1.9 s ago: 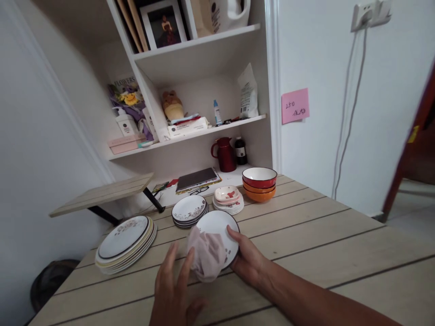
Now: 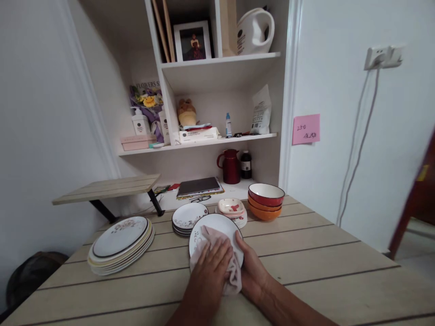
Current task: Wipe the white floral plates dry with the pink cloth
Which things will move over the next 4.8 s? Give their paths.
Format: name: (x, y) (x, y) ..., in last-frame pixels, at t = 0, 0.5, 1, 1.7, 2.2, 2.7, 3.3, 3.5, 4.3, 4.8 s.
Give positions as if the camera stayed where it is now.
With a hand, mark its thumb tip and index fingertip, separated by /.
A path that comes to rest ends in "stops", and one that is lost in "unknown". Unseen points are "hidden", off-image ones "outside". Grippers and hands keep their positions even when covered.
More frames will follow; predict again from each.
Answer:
white floral plate: (216, 246) (217, 251) (216, 252) (210, 260) (216, 255) (214, 255) (217, 253) (221, 247) (208, 267) (213, 261)
pink cloth: (221, 256) (213, 254) (202, 247) (198, 246) (208, 255) (217, 264) (204, 249) (220, 267) (223, 266) (211, 261)
left hand: (224, 272)/(234, 251) (216, 261)/(219, 253) (206, 255)/(202, 241) (183, 236)/(182, 235) (196, 258)/(208, 252) (213, 280)/(216, 246) (194, 252)/(201, 245) (212, 265)/(218, 258) (216, 263)/(226, 250) (206, 258)/(209, 254)
right hand: (234, 233)/(214, 242) (235, 235)/(215, 238) (232, 235)/(212, 236) (227, 238)/(207, 243) (230, 237)/(211, 240) (230, 237)/(211, 244) (234, 234)/(215, 238) (238, 231)/(219, 237) (227, 239)/(208, 247) (231, 237)/(211, 245)

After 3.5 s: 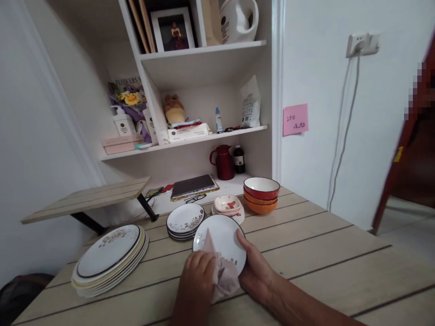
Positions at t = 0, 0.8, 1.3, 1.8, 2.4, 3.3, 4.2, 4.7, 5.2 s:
white floral plate: (220, 248) (208, 273) (213, 265) (210, 270) (215, 262) (205, 287) (213, 276) (220, 254) (213, 276)
pink cloth: (220, 270) (224, 270) (211, 265) (201, 253) (213, 267) (202, 259) (205, 255) (220, 258) (201, 252)
left hand: (212, 269)/(218, 261) (216, 268)/(225, 252) (205, 263)/(208, 257) (196, 256)/(199, 245) (213, 270)/(209, 245) (196, 257)/(196, 248) (205, 262)/(210, 240) (230, 280)/(236, 255) (207, 262)/(208, 239)
right hand: (236, 230)/(217, 238) (226, 240)/(206, 250) (230, 237)/(209, 248) (226, 242)/(207, 249) (225, 262)/(216, 256) (219, 254)/(199, 263) (227, 241)/(207, 250) (238, 229)/(217, 240) (227, 242)/(207, 251)

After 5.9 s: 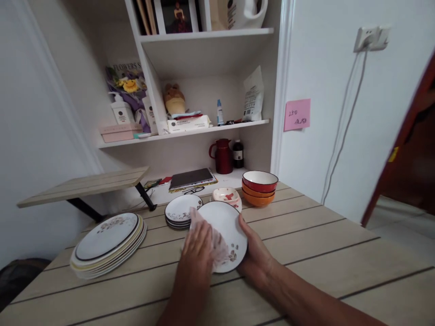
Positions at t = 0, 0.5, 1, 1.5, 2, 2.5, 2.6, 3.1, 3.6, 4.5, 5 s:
white floral plate: (220, 237) (204, 264) (213, 250) (211, 255) (210, 255) (214, 246) (214, 247) (213, 250) (206, 262) (220, 236) (203, 270)
pink cloth: (211, 240) (213, 246) (204, 252) (192, 255) (201, 250) (205, 247) (204, 247) (213, 254) (194, 242) (216, 247) (215, 258)
left hand: (212, 252)/(215, 229) (221, 255)/(219, 228) (206, 247)/(204, 229) (192, 241)/(190, 227) (201, 249)/(195, 229) (191, 242)/(177, 221) (192, 243)/(181, 223) (215, 265)/(205, 232) (187, 248)/(191, 229) (222, 264)/(213, 232) (238, 280)/(222, 235)
right hand: (238, 217)/(218, 221) (223, 232)/(204, 238) (229, 226)/(210, 233) (227, 226)/(207, 234) (225, 228)/(206, 236) (231, 224)/(211, 230) (230, 224)/(211, 231) (229, 227)/(210, 236) (222, 235)/(202, 244) (238, 215)/(218, 221) (222, 235)/(203, 242)

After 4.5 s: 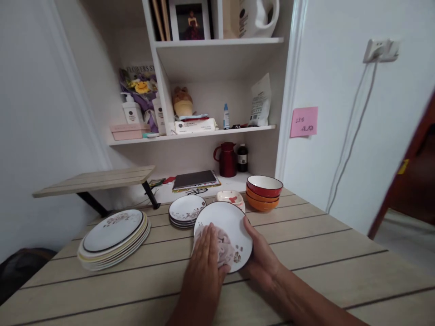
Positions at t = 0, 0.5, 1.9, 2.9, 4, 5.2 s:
white floral plate: (223, 237) (205, 269) (218, 253) (217, 257) (225, 271) (220, 256)
pink cloth: (219, 247) (218, 258) (216, 258) (210, 267) (212, 252) (212, 284)
left hand: (224, 264)/(216, 233) (241, 281)/(226, 235) (181, 232)/(177, 225) (197, 240)/(217, 238) stops
right hand: (242, 217)/(221, 222) (225, 236)/(206, 242) (235, 228)/(214, 233) (218, 282)/(203, 257) (219, 260)/(201, 247) (217, 288)/(198, 270)

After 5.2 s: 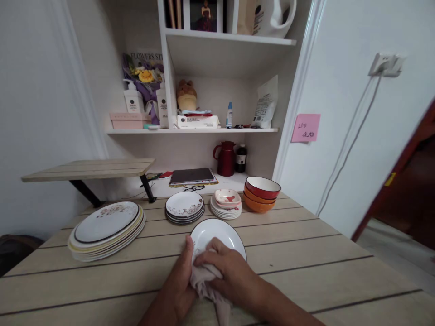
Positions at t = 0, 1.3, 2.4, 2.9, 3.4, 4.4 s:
white floral plate: (217, 253) (216, 258) (218, 259) (222, 264) (216, 259) (212, 257)
pink cloth: (209, 280) (208, 260) (222, 296) (214, 238) (225, 282) (235, 278)
right hand: (214, 284)/(196, 266) (211, 265)/(198, 250) (225, 283)/(206, 286) (218, 235)/(211, 220) (228, 296)/(213, 286) (238, 288)/(222, 277)

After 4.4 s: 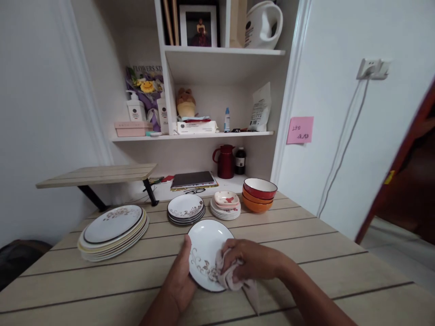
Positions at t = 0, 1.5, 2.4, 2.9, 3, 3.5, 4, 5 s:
pink cloth: (233, 274) (200, 237) (202, 243) (225, 254) (220, 247) (205, 269) (220, 228) (220, 258)
right hand: (236, 283)/(221, 274) (199, 284)/(189, 245) (205, 282)/(190, 248) (233, 261)/(220, 247) (228, 253)/(217, 240) (216, 289)/(202, 289) (219, 242)/(212, 231) (223, 265)/(211, 246)

